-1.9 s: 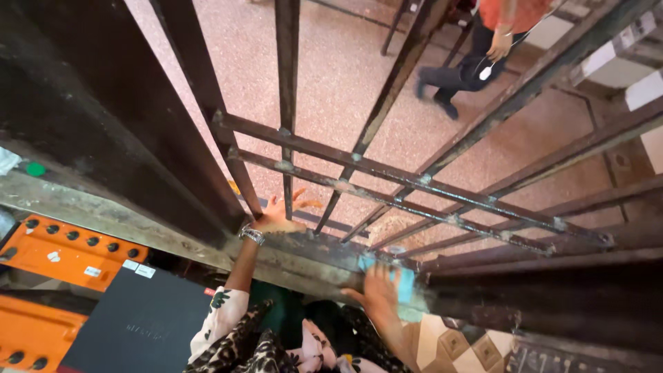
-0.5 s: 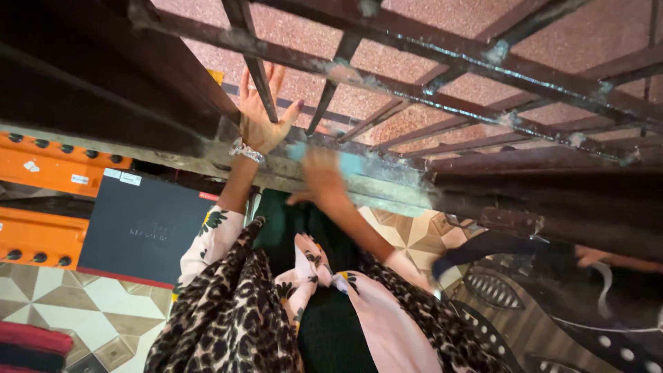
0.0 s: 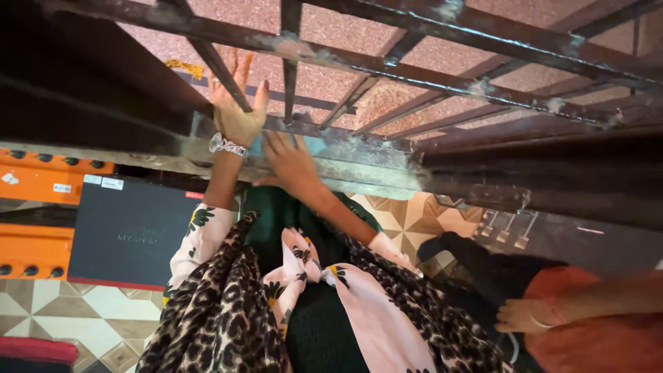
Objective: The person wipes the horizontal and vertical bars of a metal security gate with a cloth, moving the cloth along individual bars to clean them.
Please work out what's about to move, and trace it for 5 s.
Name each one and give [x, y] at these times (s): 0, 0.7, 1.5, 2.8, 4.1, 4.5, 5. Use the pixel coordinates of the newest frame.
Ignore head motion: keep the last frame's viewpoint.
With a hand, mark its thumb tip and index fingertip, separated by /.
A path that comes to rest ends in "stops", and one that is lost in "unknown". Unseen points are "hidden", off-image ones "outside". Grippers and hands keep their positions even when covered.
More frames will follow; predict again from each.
light blue cleaning cloth: [288, 145] [387, 162] [388, 163] [398, 162] [400, 168] [396, 163] [308, 148]
left hand: [265, 84]/[248, 52] [256, 81]/[253, 97] [258, 82]/[255, 96] [258, 82]/[257, 92] [258, 89]/[258, 99] stops
right hand: [256, 186]/[266, 139] [340, 172]/[380, 150] [350, 172]/[392, 150] [360, 162]/[406, 151] [354, 172]/[407, 156] [354, 170]/[406, 155] [286, 181]/[312, 142]

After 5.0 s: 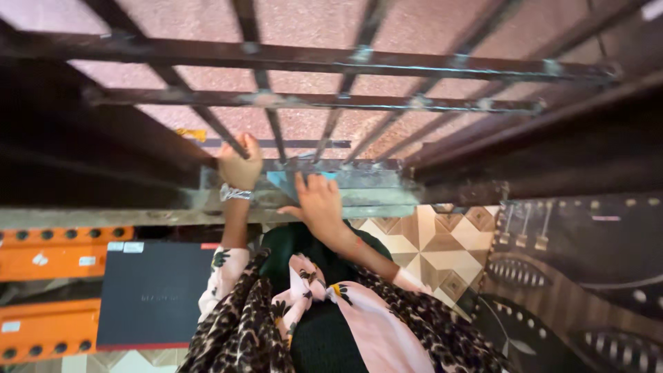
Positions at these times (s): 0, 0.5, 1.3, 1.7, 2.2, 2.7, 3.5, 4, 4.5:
light blue cleaning cloth: [297, 181] [261, 188] [305, 183] [315, 184] [383, 179] [309, 185] [290, 180] [377, 170] [296, 181]
left hand: [248, 136]/[249, 145] [247, 141]/[247, 147] [265, 148]/[250, 131] [311, 203]/[301, 180] [370, 193]/[375, 173] [318, 203]/[299, 179] [303, 201]/[280, 175] [372, 201]/[370, 171] [302, 213]/[289, 185]
right hand: [281, 214]/[301, 175] [249, 226]/[251, 189] [281, 216]/[297, 173] [314, 207]/[314, 178] [362, 211]/[383, 174] [320, 229]/[316, 183] [307, 210]/[298, 175] [370, 201]/[378, 170] [300, 227]/[294, 183]

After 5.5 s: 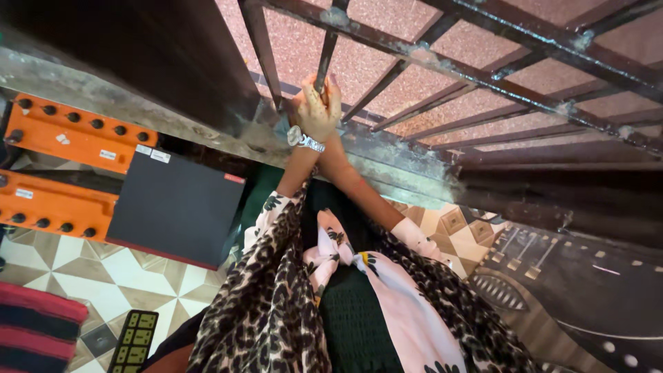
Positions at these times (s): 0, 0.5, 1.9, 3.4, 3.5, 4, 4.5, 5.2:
light blue cleaning cloth: [300, 126] hidden [352, 146] [358, 140] [344, 137] [303, 115] [372, 145] [326, 129]
left hand: [331, 82]/[320, 75] [324, 81]/[314, 72] [319, 81]/[299, 64] [327, 80]/[321, 74] [331, 81]/[324, 75] [336, 83]/[329, 76] stops
right hand: [292, 152]/[295, 129] [302, 146]/[304, 134] [327, 175]/[342, 135] [318, 170]/[342, 130] [308, 174]/[314, 138] [300, 140]/[299, 125] [336, 162]/[363, 135] [284, 144]/[300, 117]

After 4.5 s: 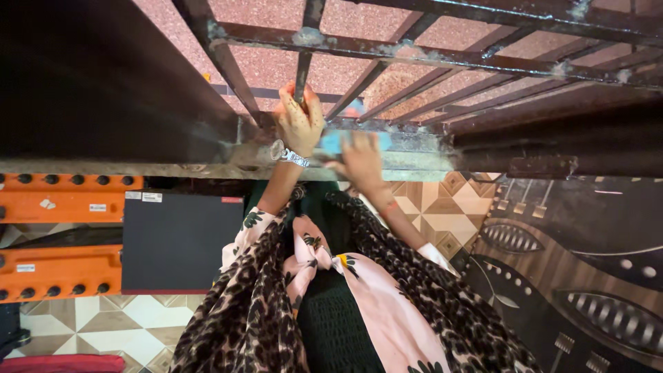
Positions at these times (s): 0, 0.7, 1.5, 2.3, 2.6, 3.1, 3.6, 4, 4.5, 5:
light blue cleaning cloth: [354, 140] [305, 134] [359, 137] [403, 147] [412, 144] [320, 136] [320, 141] [371, 145] [278, 130] [340, 142]
left hand: [308, 89]/[299, 85] [304, 87]/[299, 82] [307, 86]/[301, 88] [304, 88]/[302, 87] [300, 88]/[300, 86] [300, 87]/[301, 85] [299, 88]/[299, 88] [294, 79]/[290, 76] stops
right hand: [323, 165]/[343, 133] [267, 160]/[277, 129] [319, 154]/[346, 130] [366, 158]/[398, 134] [376, 149]/[407, 131] [286, 167]/[296, 130] [286, 182]/[292, 147] [331, 166]/[361, 135] [254, 169]/[267, 138] [319, 175]/[329, 140]

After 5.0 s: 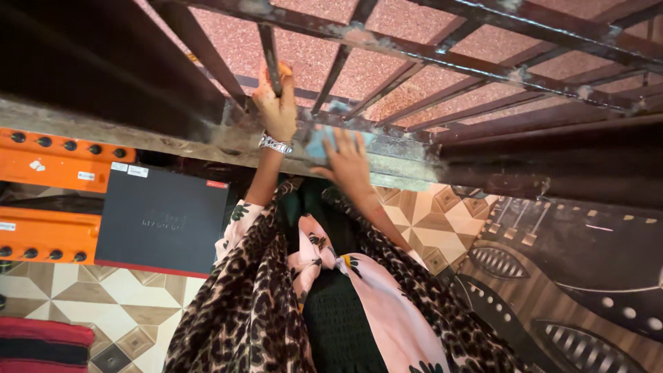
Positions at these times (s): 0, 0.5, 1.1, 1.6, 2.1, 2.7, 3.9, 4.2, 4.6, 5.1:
light blue cleaning cloth: [337, 141] [391, 142] [262, 119] [392, 145] [374, 142] hidden [410, 134] [404, 150] [388, 145] [359, 131]
left hand: [288, 72]/[287, 70] [286, 71]/[286, 78] [282, 77]/[284, 79] [290, 76]/[289, 83] [305, 86]/[304, 84] [303, 84]/[303, 85] stops
right hand: [312, 171]/[326, 138] [346, 161]/[375, 136] [258, 158]/[265, 129] [353, 163]/[382, 137] [334, 170]/[364, 132] [267, 152]/[272, 135] [364, 147]/[402, 115] [359, 170]/[399, 137] [343, 169]/[377, 134] [315, 158]/[345, 115]

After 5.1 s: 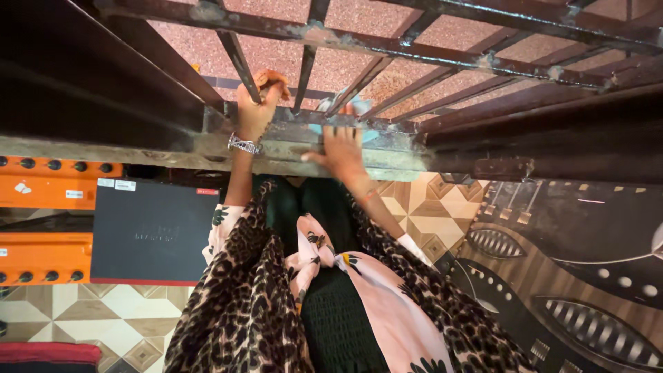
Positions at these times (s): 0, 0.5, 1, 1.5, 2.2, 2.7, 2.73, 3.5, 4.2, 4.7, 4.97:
light blue cleaning cloth: [344, 128] [306, 120] [290, 126] [294, 131] [299, 124] [332, 136] [334, 135] [373, 131] [390, 128] [347, 134] [283, 131]
left hand: [281, 83]/[284, 83] [284, 87]/[288, 88] [291, 90]/[295, 90] [294, 92]/[298, 91] [286, 88]/[292, 87] [285, 86]/[289, 85] [284, 86]/[288, 85] [285, 83]/[289, 82] stops
right hand: [302, 159]/[328, 114] [269, 164]/[289, 122] [257, 146]/[260, 129] [262, 160]/[263, 134] [268, 165]/[283, 125] [304, 175]/[320, 129] [305, 170]/[322, 124] [338, 131]/[369, 112] [355, 129]/[393, 106] [298, 160]/[333, 120] [258, 180]/[263, 130]

